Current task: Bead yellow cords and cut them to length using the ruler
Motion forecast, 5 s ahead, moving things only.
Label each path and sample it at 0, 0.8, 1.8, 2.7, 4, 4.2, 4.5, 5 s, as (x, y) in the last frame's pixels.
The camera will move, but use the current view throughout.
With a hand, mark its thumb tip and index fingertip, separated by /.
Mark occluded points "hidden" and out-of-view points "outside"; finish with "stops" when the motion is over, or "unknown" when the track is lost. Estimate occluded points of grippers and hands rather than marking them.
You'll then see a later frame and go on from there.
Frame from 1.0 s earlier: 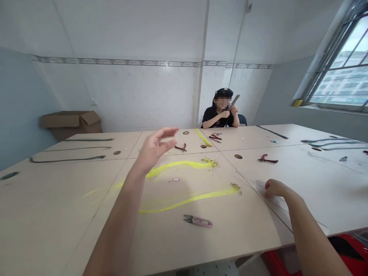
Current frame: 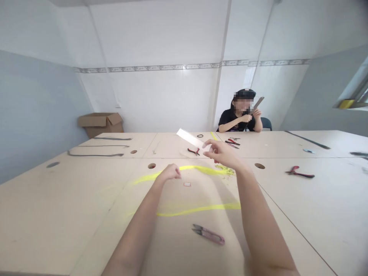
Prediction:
clear plastic ruler: (207, 150) hidden (192, 186) (218, 140) (228, 140) (222, 135) (235, 138) (236, 136)
thin beaded yellow cord: hidden (182, 154) (188, 157) (183, 152) (185, 155) (186, 156) (188, 149) (185, 150)
left hand: (184, 168)/(181, 170) (176, 152)/(177, 153) (185, 153)/(188, 150) (183, 149)/(185, 146) (183, 152)/(181, 142) (184, 152)/(177, 145) (183, 145)/(180, 140) (180, 145)/(181, 148)

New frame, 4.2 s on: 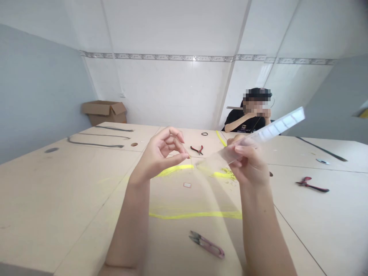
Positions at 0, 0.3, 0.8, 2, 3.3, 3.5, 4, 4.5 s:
clear plastic ruler: (251, 141) (270, 149) (274, 145) (274, 160) (272, 165) stops
thin beaded yellow cord: (192, 159) (195, 151) (191, 152) (192, 163) (193, 165) stops
left hand: (190, 155)/(182, 145) (190, 146)/(186, 139) (186, 145)/(187, 149) (193, 151)/(197, 161) (195, 153)/(198, 162) (196, 154)/(198, 163) (195, 156)/(199, 165) (195, 156)/(199, 168)
right hand: (233, 149)/(234, 150) (236, 148)/(233, 151) (220, 159)/(223, 155) (221, 162)/(219, 158) (221, 165)/(221, 163) (223, 165)/(222, 165) (223, 167)/(224, 167) (225, 168)/(226, 170)

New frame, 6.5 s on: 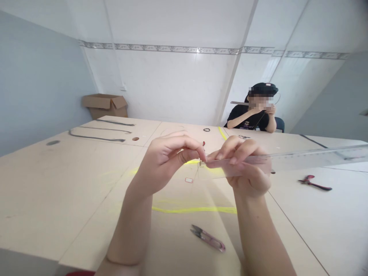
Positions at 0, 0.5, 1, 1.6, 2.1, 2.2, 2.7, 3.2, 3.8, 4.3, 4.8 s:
clear plastic ruler: (286, 162) (280, 162) (274, 164) (271, 163) (271, 164) (271, 163) (270, 163) (270, 163) (268, 162) (280, 159) (360, 96)
thin beaded yellow cord: (200, 162) (200, 163) (201, 164) (201, 164) (200, 164) (200, 164) (200, 163) (200, 163) (200, 163) (199, 159) (193, 148)
left hand: (202, 150)/(206, 162) (202, 151)/(205, 162) (203, 151)/(205, 162) (201, 151)/(207, 163) (202, 151)/(206, 162) (202, 151)/(206, 162) (201, 150)/(207, 162) (201, 151)/(207, 162) (200, 151)/(206, 162) (200, 146)/(203, 158) (196, 143)/(200, 142)
right hand: (233, 162)/(235, 164) (234, 163)/(236, 167) (234, 163)/(235, 167) (234, 163)/(236, 168) (234, 163)/(234, 167) (234, 164)/(235, 168) (235, 164)/(235, 166) (234, 164)/(235, 167) (234, 164)/(235, 167) (237, 160)/(239, 164) (234, 155)/(234, 148)

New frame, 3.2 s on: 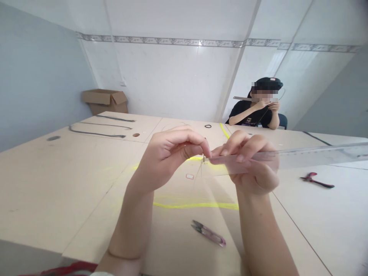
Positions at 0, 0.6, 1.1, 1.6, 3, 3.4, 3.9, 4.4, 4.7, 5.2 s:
clear plastic ruler: (287, 159) (286, 158) (297, 155) outside (290, 201) (293, 208) stops
pink thread snips: (209, 234) (209, 234) (209, 234) (209, 234) (209, 234) (209, 234) (198, 247) (203, 205) (206, 177) (205, 139)
thin beaded yellow cord: (204, 159) (203, 159) (202, 155) (195, 144) (199, 148) (195, 146) (187, 145) (176, 144) (179, 146) (186, 146)
left hand: (204, 146)/(211, 158) (204, 147)/(210, 158) (204, 141)/(207, 153) (199, 138)/(203, 138) (202, 142)/(206, 141) (199, 140)/(202, 139) (190, 139)/(193, 137) (178, 137)/(183, 134) (182, 139)/(187, 137) (189, 139)/(193, 135)
right hand: (240, 160)/(242, 163) (240, 160)/(242, 163) (243, 156)/(245, 160) (237, 151)/(238, 144) (288, 198)/(289, 201) (217, 222)/(217, 219) (218, 238)/(208, 236) unknown

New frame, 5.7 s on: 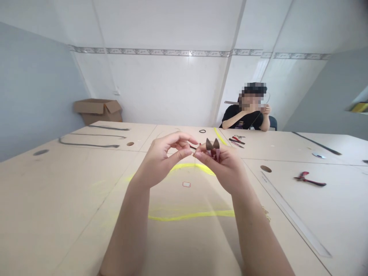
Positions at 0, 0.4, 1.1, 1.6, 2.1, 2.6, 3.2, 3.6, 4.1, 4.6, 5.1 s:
pink thread snips: (213, 153) (224, 144) (220, 147) (222, 146) (217, 150) (206, 148) (204, 155) (203, 151) (201, 149) (201, 149) (210, 144)
thin beaded yellow cord: (194, 157) (196, 151) (197, 153) (195, 152) (195, 154) (185, 147) (183, 153) (189, 152) (189, 151) (188, 152) (189, 149)
left hand: (193, 148)/(197, 146) (193, 146)/(195, 142) (196, 145)/(195, 151) (193, 145)/(189, 153) (195, 145)/(190, 154) (185, 141)/(183, 147) (184, 149)/(179, 154) (188, 148)/(187, 153) (188, 148)/(187, 153) (187, 148)/(185, 153) (189, 143)/(185, 149)
right hand: (195, 152)/(197, 159) (203, 145)/(202, 151) (198, 149)/(198, 155) (201, 146)/(201, 152) (197, 149)/(199, 154) (202, 146)/(202, 153) (200, 157)/(205, 162) (193, 150)/(192, 152) (190, 151)/(196, 153) (190, 152)/(193, 154) (208, 137)/(198, 145)

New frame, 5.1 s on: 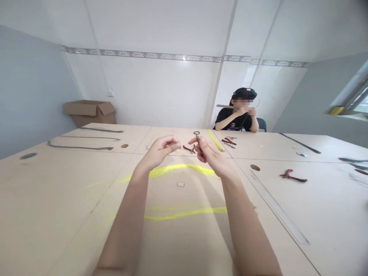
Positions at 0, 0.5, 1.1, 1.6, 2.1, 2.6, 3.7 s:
pink thread snips: (200, 144) (195, 155) (197, 156) (198, 157) (198, 156) (198, 156) (206, 148)
thin beaded yellow cord: (182, 150) (184, 155) (187, 157) (188, 158) (189, 158) (189, 158) (188, 152)
left hand: (182, 144)/(178, 150) (185, 144)/(183, 154) (187, 148)/(185, 157) (188, 149)/(186, 157) (188, 149)/(186, 158) (188, 150)/(187, 158) (187, 147)/(183, 155)
right hand: (199, 138)/(191, 146) (190, 159)/(184, 158) (191, 162)/(185, 160) (191, 162)/(187, 161) (192, 162)/(187, 161) (191, 161)/(187, 162) (196, 152)/(192, 153)

